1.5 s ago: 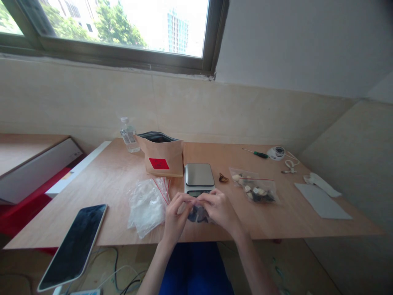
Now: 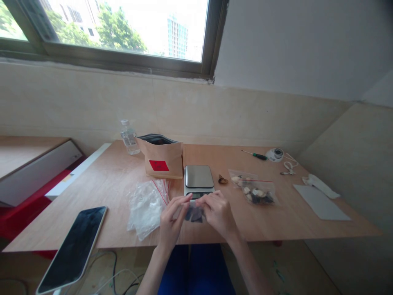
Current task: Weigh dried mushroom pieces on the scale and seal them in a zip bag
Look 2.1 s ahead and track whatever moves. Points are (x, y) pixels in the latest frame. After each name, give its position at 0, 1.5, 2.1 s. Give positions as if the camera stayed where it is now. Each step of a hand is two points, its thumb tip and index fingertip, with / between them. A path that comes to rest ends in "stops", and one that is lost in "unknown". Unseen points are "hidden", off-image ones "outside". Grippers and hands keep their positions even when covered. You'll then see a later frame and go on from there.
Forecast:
clear zip bag of dried mushroom pieces: (195, 211) (260, 197) (262, 194)
left hand: (187, 206)/(192, 198) (169, 197)/(177, 203) (162, 197)/(170, 205)
right hand: (200, 200)/(196, 208) (274, 183)/(281, 181) (229, 183)/(228, 175)

